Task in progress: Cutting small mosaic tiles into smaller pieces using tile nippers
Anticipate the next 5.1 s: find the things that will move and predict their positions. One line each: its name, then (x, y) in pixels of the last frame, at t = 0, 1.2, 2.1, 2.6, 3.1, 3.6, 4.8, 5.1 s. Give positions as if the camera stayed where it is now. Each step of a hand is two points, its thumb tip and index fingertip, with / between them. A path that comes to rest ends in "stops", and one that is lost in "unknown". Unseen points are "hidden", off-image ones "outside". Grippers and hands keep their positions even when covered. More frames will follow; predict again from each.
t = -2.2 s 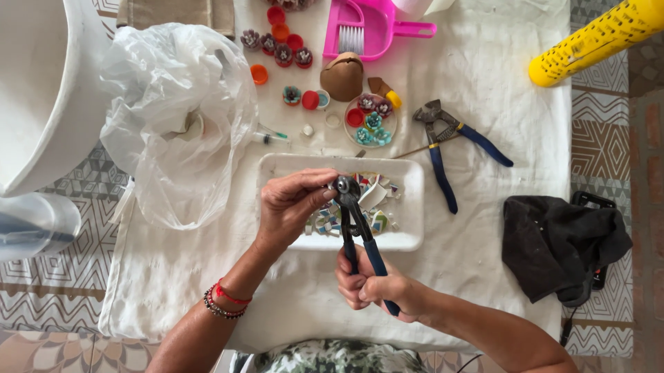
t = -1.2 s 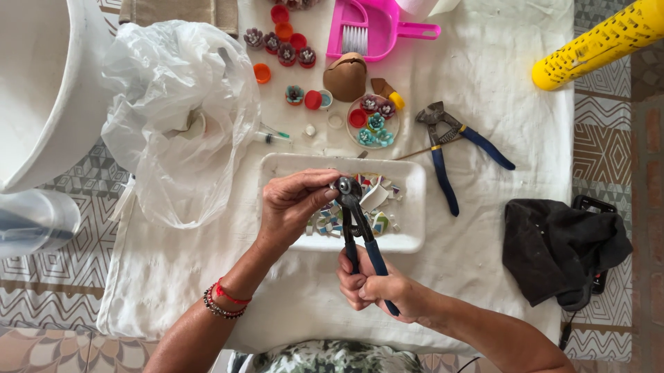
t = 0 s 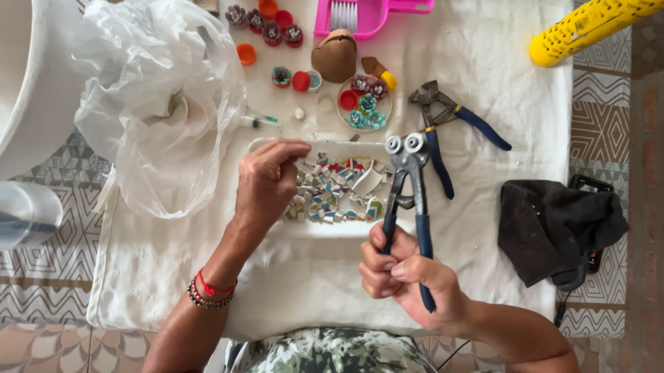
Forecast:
wheeled tile nippers with blue handles: (409, 197) (382, 197) (356, 206) (353, 211) stops
yellow, green and blue striped tile piece: (366, 182) (321, 154) (328, 143) (334, 151) stops
left hand: (292, 163)/(312, 154) (312, 141)/(329, 138) (329, 166)/(319, 135) (330, 175)/(320, 151) (330, 178)/(322, 151) (330, 171)/(326, 160) stops
right hand: (396, 274)/(386, 254) (374, 265)/(364, 243) (357, 275)/(344, 252) (361, 284)/(339, 255) (364, 281)/(348, 256) (366, 282)/(347, 256) (361, 281)/(347, 255) (362, 284)/(341, 256)

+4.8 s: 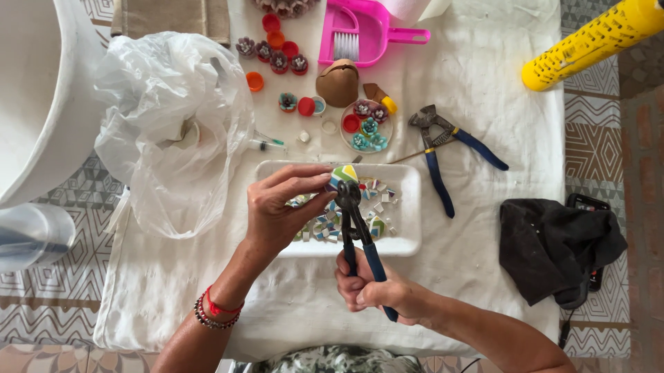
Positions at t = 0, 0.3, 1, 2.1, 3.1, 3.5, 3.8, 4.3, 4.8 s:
wheeled tile nippers with blue handles: (356, 230) (356, 231) (355, 232) (371, 223) (355, 233) stops
yellow, green and blue striped tile piece: (343, 177) (343, 178) (344, 180) (341, 137) stops
small blue tile fragment: hidden hidden hidden (306, 164) (334, 186) stops
left hand: (335, 193)/(332, 182) (333, 192)/(330, 180) (334, 193)/(332, 182) (301, 173)/(299, 151) (335, 197)/(331, 188) (335, 195)/(332, 188) (335, 201)/(335, 172) (335, 200)/(334, 188) (335, 199)/(335, 188)

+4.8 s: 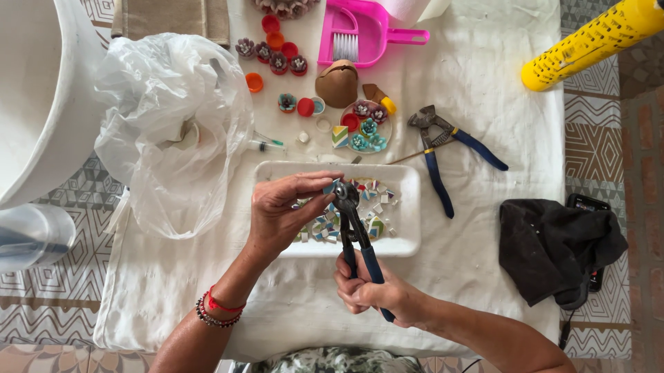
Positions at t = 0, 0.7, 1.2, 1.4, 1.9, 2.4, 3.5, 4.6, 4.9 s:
wheeled tile nippers with blue handles: (354, 231) (354, 231) (354, 231) (353, 231) (354, 229) (351, 233) (444, 179) (437, 177) (428, 178)
left hand: (333, 199)/(333, 187) (334, 197)/(334, 187) (333, 196)/(333, 188) (332, 196)/(332, 187) (334, 195)/(333, 187) (327, 191)/(330, 181) (328, 203)/(337, 201) (359, 220)/(360, 210) (342, 198)/(345, 191)
right hand: (355, 298)/(351, 279) (348, 297)/(344, 283) (348, 283)/(340, 275) (352, 287)/(344, 276) (347, 282)/(354, 278) (360, 299)/(344, 282) (417, 246)/(402, 214) (412, 245)/(397, 211) (405, 245)/(390, 212)

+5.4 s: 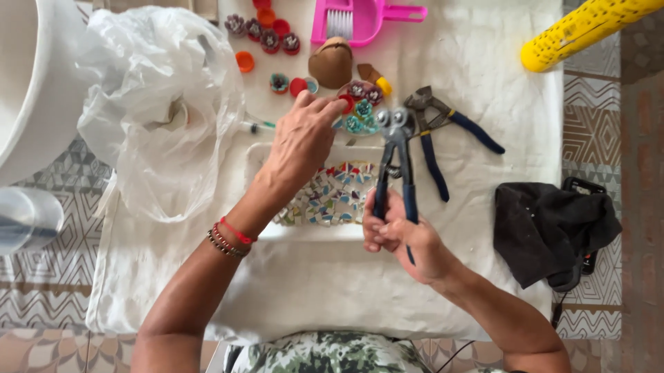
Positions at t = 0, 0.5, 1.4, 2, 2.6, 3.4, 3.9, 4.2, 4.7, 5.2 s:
wheeled tile nippers with blue handles: (395, 170) (398, 168) (370, 185) (358, 193) (352, 198) (351, 199) (350, 204) stops
yellow, green and blue striped tile piece: hidden hidden (303, 134) (317, 137) (323, 149) (325, 151) (327, 156) stops
left hand: (328, 127)/(344, 109) (345, 127)/(347, 119) (304, 139)/(293, 110) (320, 156)/(310, 139) (321, 170)/(312, 134) (321, 168)/(320, 141) (323, 172)/(322, 142) (321, 171)/(321, 141) (319, 173)/(321, 144) (317, 175)/(323, 145)
right hand: (382, 234)/(368, 204) (383, 233)/(369, 204) (367, 247)/(349, 223) (360, 254)/(343, 233) (361, 259)/(339, 233) (362, 262)/(343, 241) (362, 264)/(344, 246) (360, 269)/(336, 246) (359, 267)/(343, 249) (355, 272)/(341, 253)

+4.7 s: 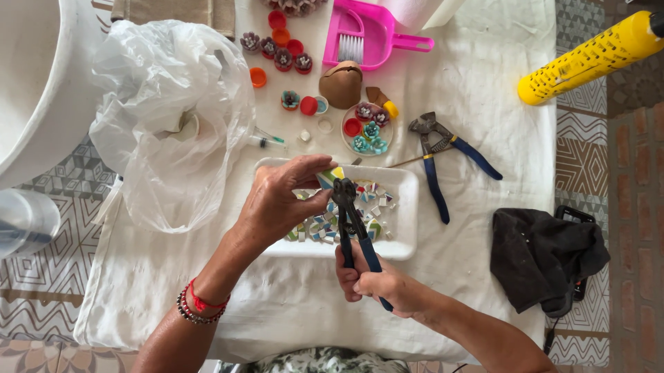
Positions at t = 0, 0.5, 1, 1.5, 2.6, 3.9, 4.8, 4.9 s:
yellow, green and blue striped tile piece: (332, 177) (333, 179) (332, 179) (332, 180) (331, 183) (327, 178) (312, 165) (316, 167)
left hand: (327, 192)/(331, 164) (325, 194)/(332, 165) (324, 193)/(331, 165) (324, 194)/(331, 166) (322, 197)/(332, 171) (317, 193)/(328, 168) (312, 165)/(306, 159) (313, 167)/(313, 153)
right hand: (362, 288)/(346, 268) (358, 292)/(343, 272) (358, 294)/(342, 272) (359, 295)/(340, 272) (362, 298)/(347, 276) (346, 297)/(346, 279) (362, 290)/(344, 266) (369, 290)/(345, 267)

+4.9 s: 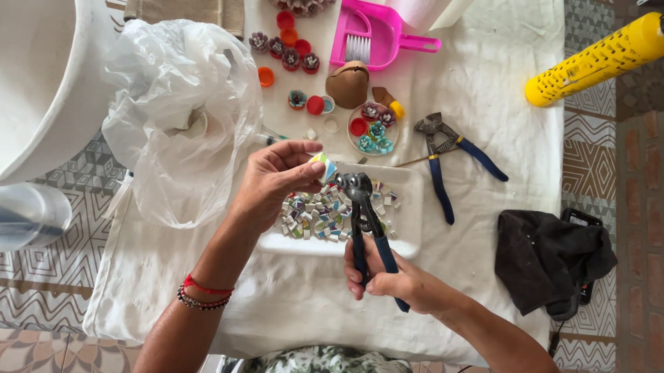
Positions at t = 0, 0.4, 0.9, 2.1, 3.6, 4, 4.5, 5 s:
wheeled tile nippers with blue handles: (367, 223) (364, 220) (362, 220) (386, 205) (364, 219) stops
yellow, green and blue striped tile piece: (323, 167) (322, 163) (323, 161) (329, 163) (342, 167) stops
left hand: (320, 166)/(320, 152) (317, 168)/(319, 135) (319, 165)/(320, 151) (331, 182)/(327, 154) (344, 185)/(339, 163) stops
right hand: (374, 289)/(351, 266) (367, 282)/(349, 260) (367, 283)/(348, 261) (378, 265)/(364, 240) (367, 280)/(345, 255) (365, 278)/(350, 256) (368, 285)/(347, 258) (369, 284)/(351, 260)

